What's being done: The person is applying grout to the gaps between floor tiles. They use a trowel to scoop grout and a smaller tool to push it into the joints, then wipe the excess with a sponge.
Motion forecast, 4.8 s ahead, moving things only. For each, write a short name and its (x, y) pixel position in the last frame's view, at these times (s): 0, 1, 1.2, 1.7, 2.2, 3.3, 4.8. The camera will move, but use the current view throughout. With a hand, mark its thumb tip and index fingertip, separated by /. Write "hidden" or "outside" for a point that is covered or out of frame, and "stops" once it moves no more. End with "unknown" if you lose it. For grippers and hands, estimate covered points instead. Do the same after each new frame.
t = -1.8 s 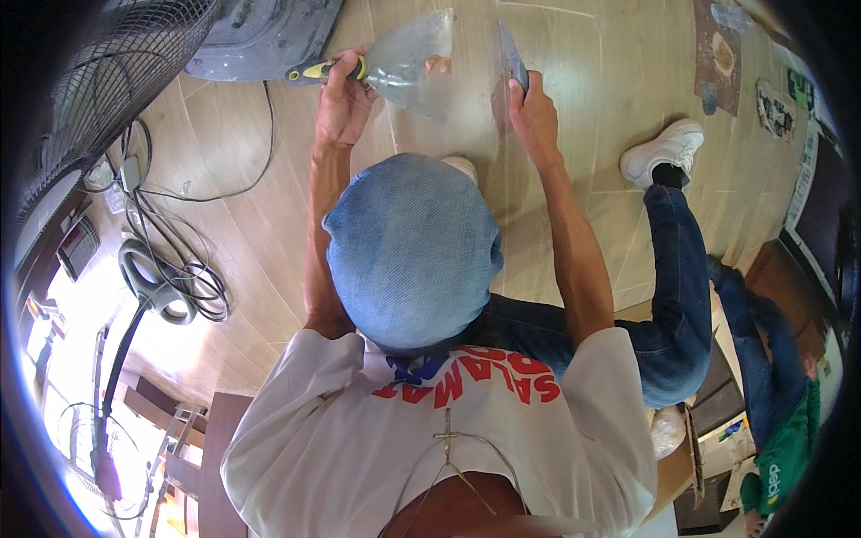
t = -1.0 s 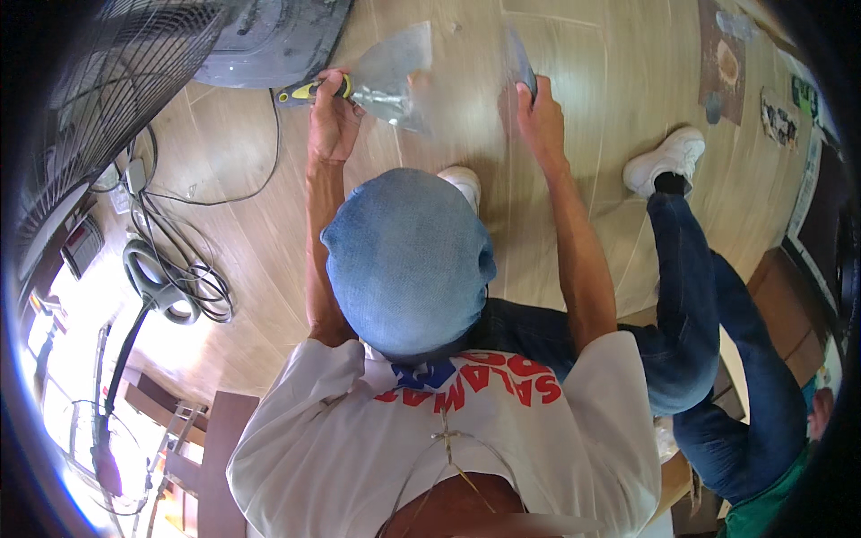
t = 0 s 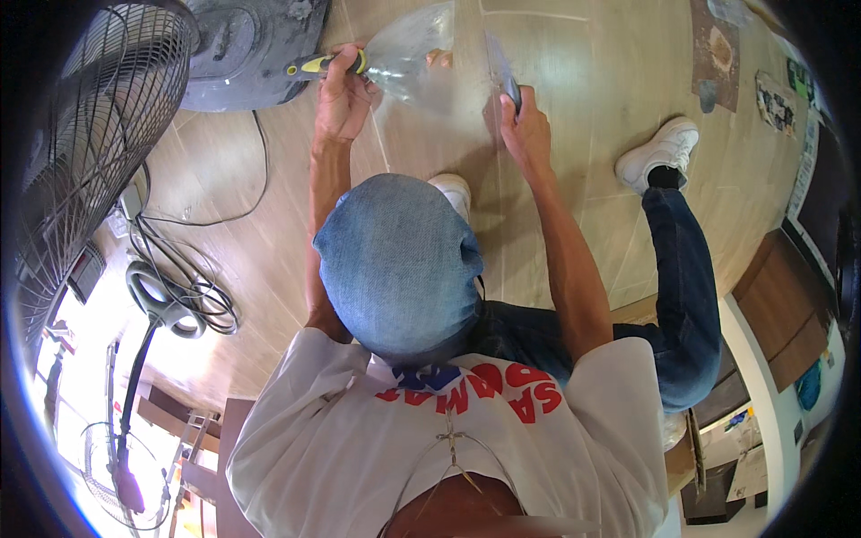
wide putty knife with black and yellow handle: (385, 62) (417, 74) (402, 76) (480, 61) (639, 28) (694, 65) (707, 93)
narrow metal knife: (504, 75) (591, 104) (659, 124) (630, 186) (626, 179) stops
flat handleless metal scraper: (708, 95) (708, 95) (708, 95) (708, 95) (709, 97) (728, 164) (368, 162)
paintbrush with blue and yellow handle: hidden hidden (676, 172) (676, 172) (676, 172) (676, 172) (500, 86)
left hand: (344, 52)/(356, 47) (364, 52)/(377, 46) (353, 56)/(364, 50) (407, 22)/(434, 24) outside (682, 61)/(675, 57) (365, 162)/(358, 147)
right hand: (504, 102)/(518, 99) (588, 119)/(601, 110) (664, 138)/(669, 118) (608, 193)/(621, 187) (680, 97)/(703, 101) (701, 171)/(699, 169) (512, 94)/(497, 84)

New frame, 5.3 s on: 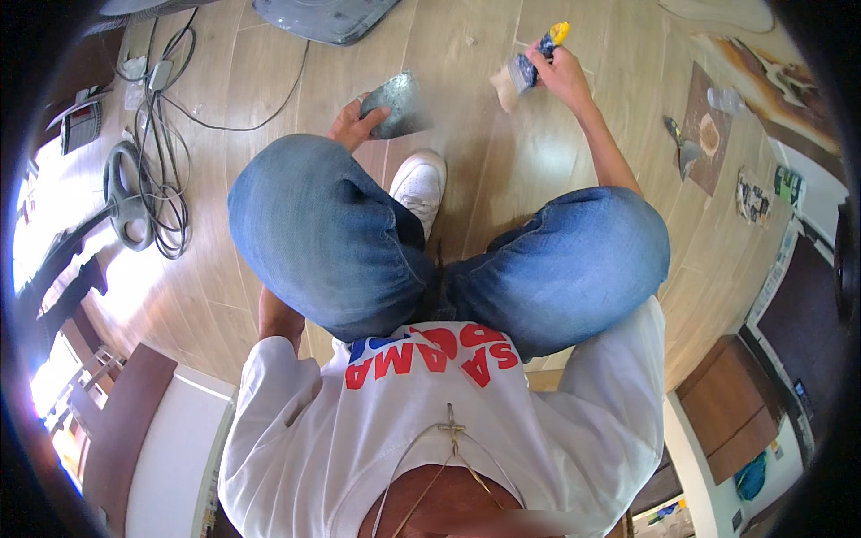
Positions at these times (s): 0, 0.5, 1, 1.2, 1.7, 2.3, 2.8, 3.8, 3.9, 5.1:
flat handleless metal scraper: (396, 108) (382, 110) (391, 97) (367, 98) (418, 105) (403, 99) (473, 134) (482, 138) (484, 135) (478, 141)
paintbrush with blue and yellow handle: (529, 67) (489, 78) (485, 112) (519, 124) (532, 145) (529, 128) (557, 147) (568, 80) (562, 72) (547, 76)
left hand: (387, 110)/(388, 104) (372, 116)/(375, 109) (376, 101)/(375, 95) (357, 100)/(351, 98) (397, 106)/(398, 99) (382, 101)/(382, 92) (460, 131)/(457, 121) (469, 139)/(469, 127) stops
right hand: (535, 44)/(538, 56) (502, 97)/(492, 88) (491, 118)/(490, 111) (524, 127)/(525, 120) (533, 145)/(533, 140) (530, 126)/(529, 123) (559, 145)/(560, 140) (571, 104)/(567, 92) (567, 91)/(562, 77) (548, 65)/(551, 69)

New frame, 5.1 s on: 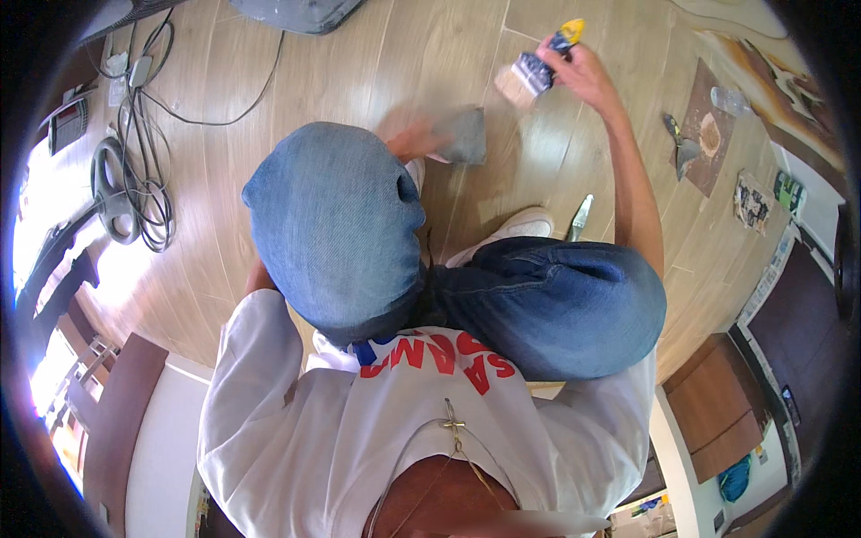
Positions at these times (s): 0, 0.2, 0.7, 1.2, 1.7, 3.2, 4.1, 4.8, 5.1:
flat handleless metal scraper: (457, 136) (467, 135) (476, 118) (478, 118) (472, 130) (474, 138) (447, 114) (475, 119) (541, 133)
paintbrush with blue and yellow handle: (538, 66) (526, 57) (587, 116) (564, 132) (581, 157) (513, 152) (572, 115) (632, 204) (632, 345)
left hand: (454, 134)/(458, 117) (463, 134)/(466, 118) (473, 121)/(471, 105) (470, 120)/(468, 104) (463, 135)/(458, 119) (470, 138)/(468, 124) (435, 116)/(435, 105) (462, 115)/(469, 102) (539, 128)/(543, 121)
right hand: (539, 55)/(543, 59) (534, 70)/(530, 60) (578, 133)/(584, 118) (554, 139)/(560, 131) (584, 157)/(590, 155) (512, 168)/(513, 151) (562, 123)/(568, 112) (597, 174)/(608, 171) (614, 281)/(621, 283)

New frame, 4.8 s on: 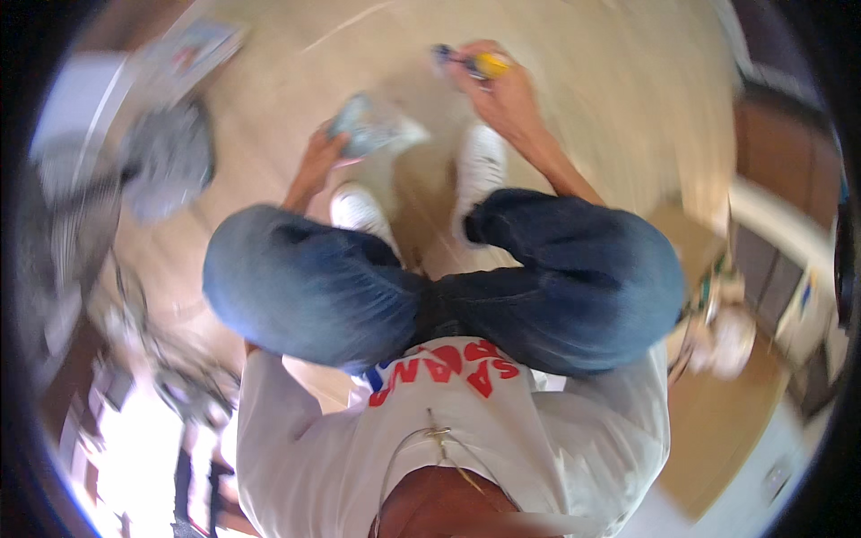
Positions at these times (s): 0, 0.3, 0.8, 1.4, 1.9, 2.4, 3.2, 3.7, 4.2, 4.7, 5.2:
flat handleless metal scraper: (363, 126) (409, 86) (579, 140) (694, 302) (679, 215) (489, 149) (447, 48) outside (582, 43) (563, 66) (622, 70)
paintbrush with blue and yellow handle: (468, 62) (608, 160) (592, 249) (599, 287) (676, 283) (586, 220) (583, 136) (570, 102) stops
left hand: (349, 134)/(349, 120) (398, 86)/(403, 77) (585, 128)/(580, 118) (700, 298)/(697, 297) (669, 212)/(667, 202) (488, 147)/(496, 142) (422, 56)/(421, 47) outside (507, 7)/outside outside outside
right hand: (453, 71)/(461, 59) (563, 131)/(574, 127) (578, 226)/(578, 225) (577, 261)/(578, 259) (672, 275)/(672, 273) (584, 210)/(587, 208) (581, 138)/(586, 130) (541, 63)/(545, 49) (581, 52)/(566, 54) (569, 80)/(560, 85) (617, 73)/(610, 79)

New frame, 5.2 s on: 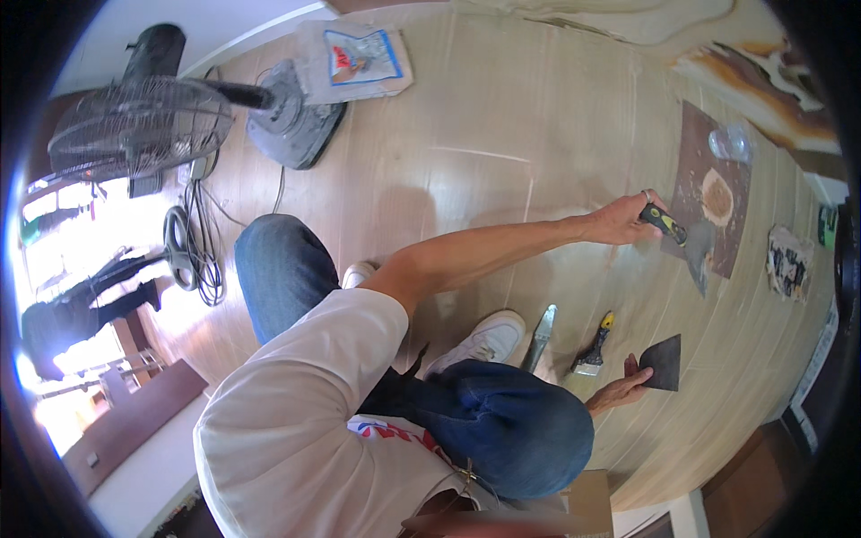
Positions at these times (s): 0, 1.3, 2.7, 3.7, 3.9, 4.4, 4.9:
wide putty knife with black and yellow handle: (686, 241) (400, 180) (343, 182) (338, 182) (339, 182) (371, 181) (346, 171)
flat handleless metal scraper: (661, 364) (477, 230) (451, 151) (456, 157) (460, 160) (417, 185) (469, 165)
left hand: (659, 235)/(661, 213) (369, 139)/(379, 142) (316, 168)/(323, 169) (311, 169)/(318, 168) (311, 170)/(318, 170) (339, 178)/(350, 174) (315, 170)/(324, 166)
right hand: (651, 366)/(646, 361) (491, 236)/(464, 222) (459, 158)/(452, 147) (460, 166)/(454, 152) (460, 165)/(456, 152) (417, 192)/(402, 176) (467, 178)/(470, 165)

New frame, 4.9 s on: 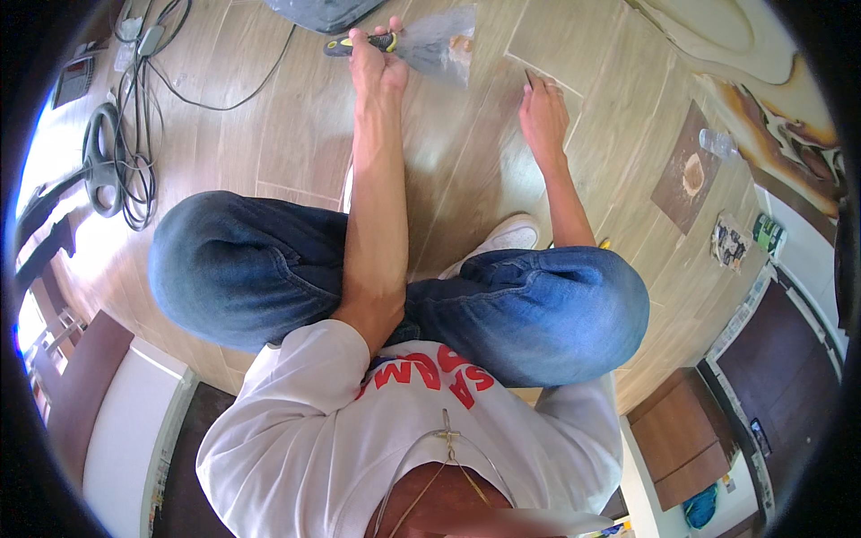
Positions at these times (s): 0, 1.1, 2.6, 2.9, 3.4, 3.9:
wide putty knife with black and yellow handle: (410, 44) (397, 56) (400, 57) (398, 55) (410, 55) (399, 49)
flat handleless metal scraper: (529, 81) (543, 81) (509, 85) (499, 95) (509, 100) (513, 79)
right hand: (524, 91)/(527, 80) (536, 84)/(537, 78) (509, 94)/(507, 77) (502, 103)/(499, 89) (516, 115)/(503, 90) (520, 89)/(511, 68)

